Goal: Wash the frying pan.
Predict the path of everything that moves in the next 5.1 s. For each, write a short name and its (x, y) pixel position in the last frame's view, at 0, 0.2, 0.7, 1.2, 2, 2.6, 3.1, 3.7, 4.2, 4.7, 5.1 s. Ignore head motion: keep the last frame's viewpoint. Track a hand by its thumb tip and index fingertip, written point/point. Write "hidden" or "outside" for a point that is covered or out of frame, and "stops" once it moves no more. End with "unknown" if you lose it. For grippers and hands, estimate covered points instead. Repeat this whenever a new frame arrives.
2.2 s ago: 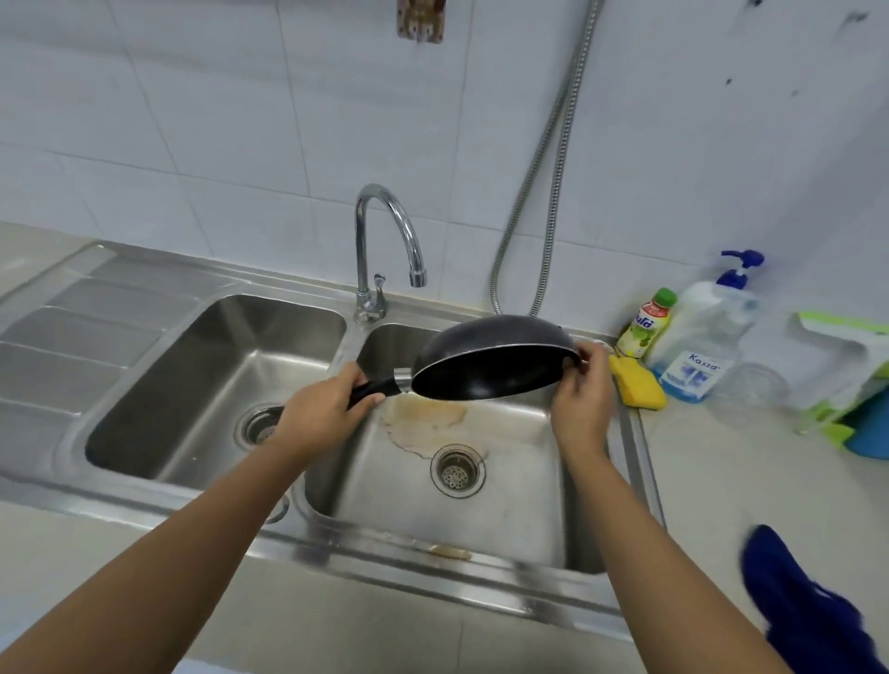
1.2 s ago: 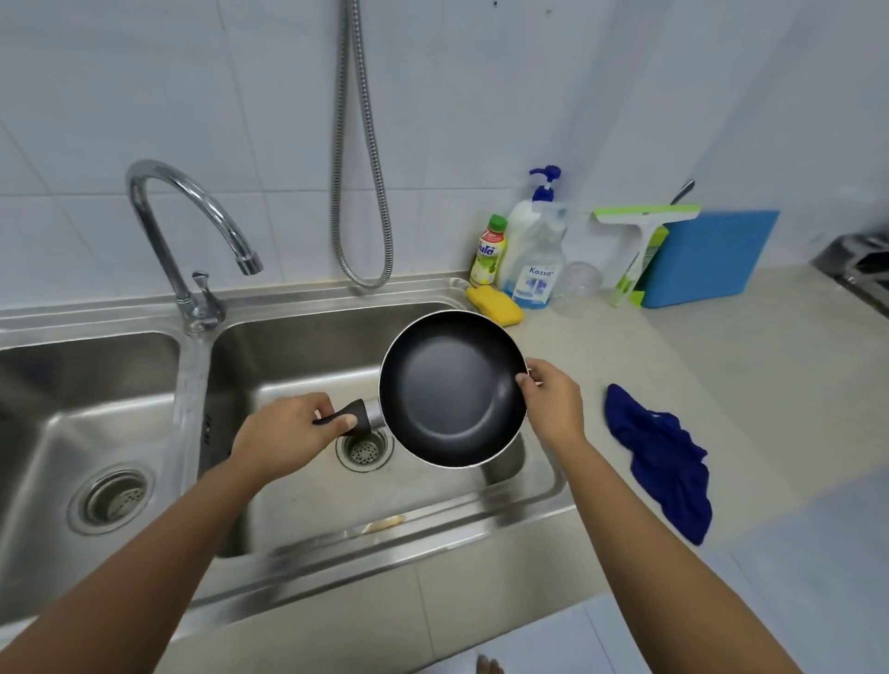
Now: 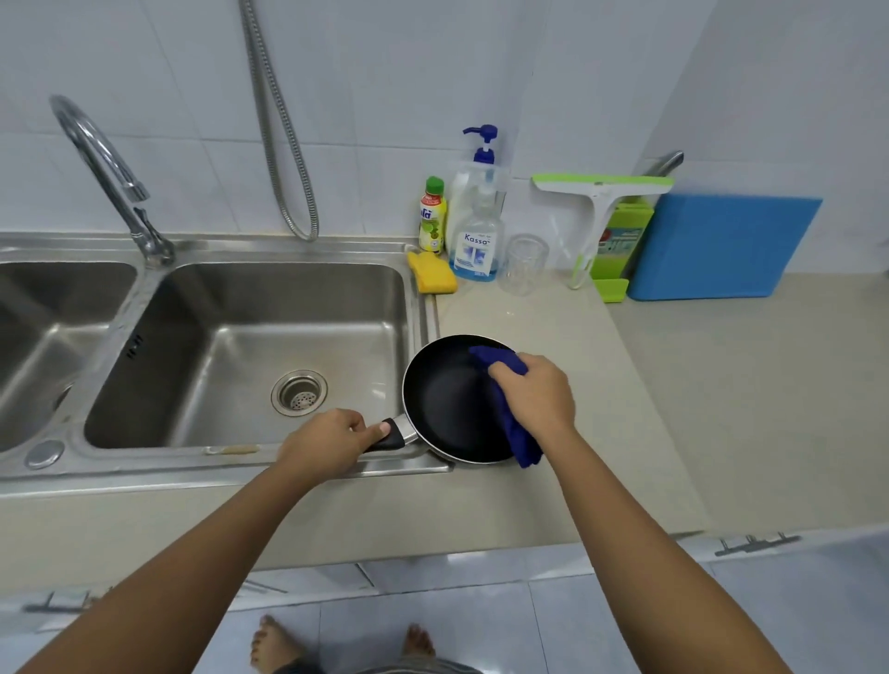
black frying pan: (461, 399) (463, 398) (473, 398) (467, 396) (473, 393) (473, 393) (474, 403) (480, 413) (471, 399) (473, 405) (467, 361)
dark blue cloth: (507, 403) (461, 381) (448, 414) (487, 381) (416, 410) (503, 369) (445, 417) (469, 426) (464, 380) (445, 430) (480, 416)
left hand: (385, 420)/(355, 446) (382, 420)/(357, 445) (381, 407)/(352, 433) (384, 409)/(355, 435) (385, 412)/(352, 446) (393, 404)/(357, 434) (387, 411)/(349, 441) (394, 418)/(346, 445) (389, 417)/(347, 448) (385, 432)/(365, 412) (392, 391)/(359, 394)
right hand: (500, 366)/(505, 382) (453, 355)/(480, 347) (499, 444)/(452, 439) (478, 411)/(503, 396) (420, 410)/(427, 436) (466, 388)/(474, 360) (437, 443)/(426, 432) (455, 444)/(478, 421) (458, 407)/(483, 378) (483, 392)/(494, 401) (514, 363)/(507, 353)

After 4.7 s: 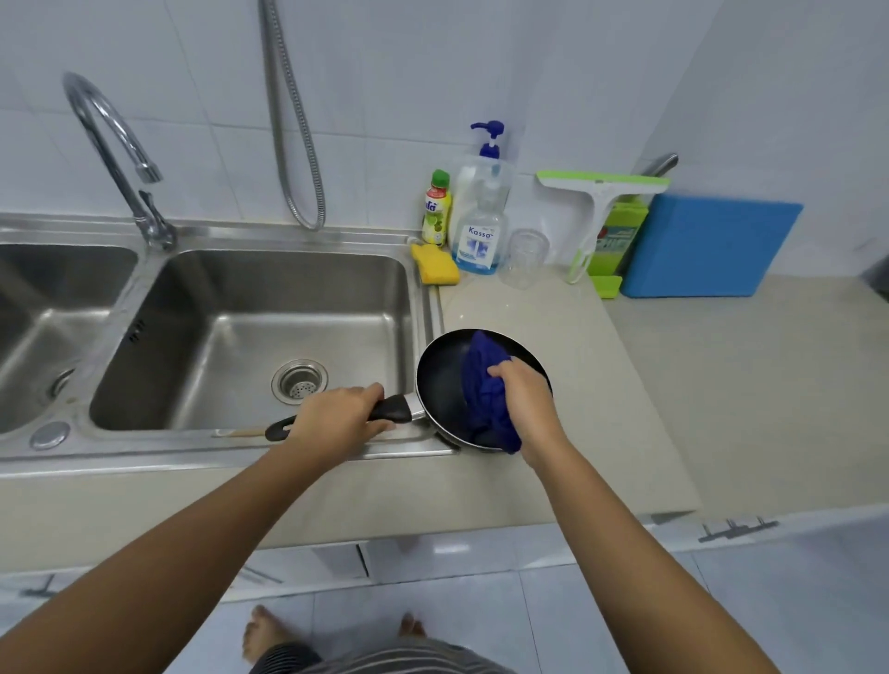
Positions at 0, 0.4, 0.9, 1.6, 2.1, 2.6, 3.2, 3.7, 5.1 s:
black frying pan: (479, 389) (476, 346) (463, 341) (460, 317) (467, 319) (460, 339) (447, 278) (457, 306) (476, 307)
dark blue cloth: (488, 389) (523, 339) (499, 314) (466, 293) (495, 300) (444, 307) (491, 317) (461, 313) (495, 347)
left hand: (395, 415)/(374, 396) (404, 373)/(371, 377) (390, 368)/(359, 408) (393, 355)/(350, 392) (387, 362)/(337, 375) (375, 361)/(333, 385) (364, 335)/(356, 394) (385, 335)/(358, 382) (390, 358)/(368, 376)
right hand: (493, 375)/(504, 382) (528, 343)/(521, 334) (533, 309)/(534, 287) (472, 271)/(496, 238) (509, 248)/(510, 252) (432, 276)/(457, 252) (514, 273)/(521, 276) (428, 312)/(436, 273) (488, 330)/(522, 311)

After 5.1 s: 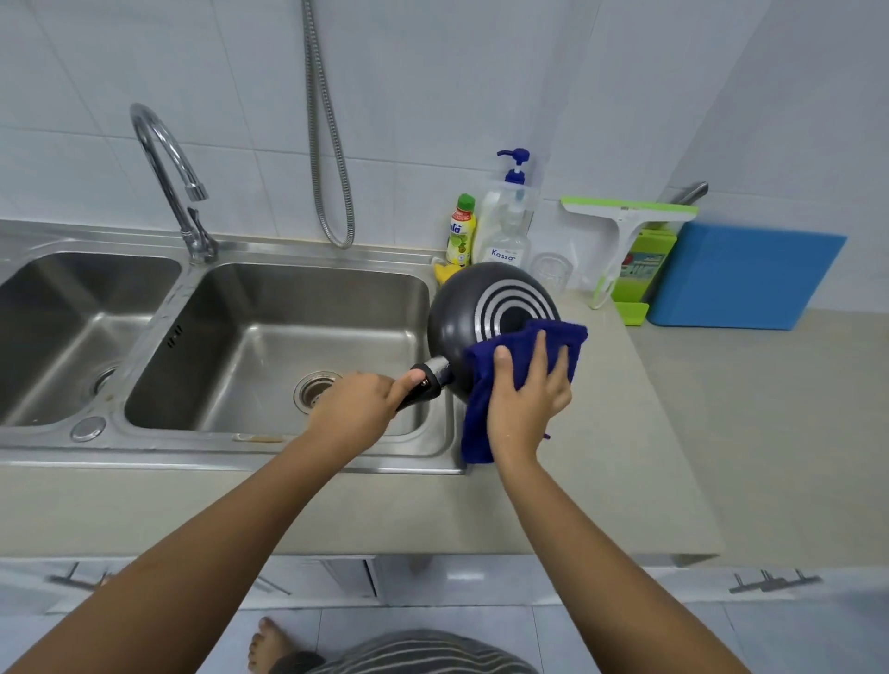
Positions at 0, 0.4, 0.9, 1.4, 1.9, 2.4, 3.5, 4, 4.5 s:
black frying pan: (493, 327) (467, 317) (461, 328) (486, 315) (570, 302) (694, 327) (751, 345) (725, 358) (711, 361)
dark blue cloth: (511, 368) (528, 377) (510, 410) stops
left hand: (406, 373)/(384, 390) (390, 358)/(382, 421) (385, 364)/(377, 420) (415, 391)/(399, 377) (474, 366)/(467, 366) (597, 373)/(595, 397) (729, 403)/(739, 426) (730, 423)/(747, 447) (733, 428)/(753, 455)
right hand: (504, 350)/(540, 333) (543, 355)/(557, 331) (491, 432)/(504, 401) (521, 388)/(542, 369) (566, 350)/(591, 359) (671, 389)/(702, 373) (787, 388)/(780, 363) (765, 387)/(748, 363) (749, 384)/(728, 361)

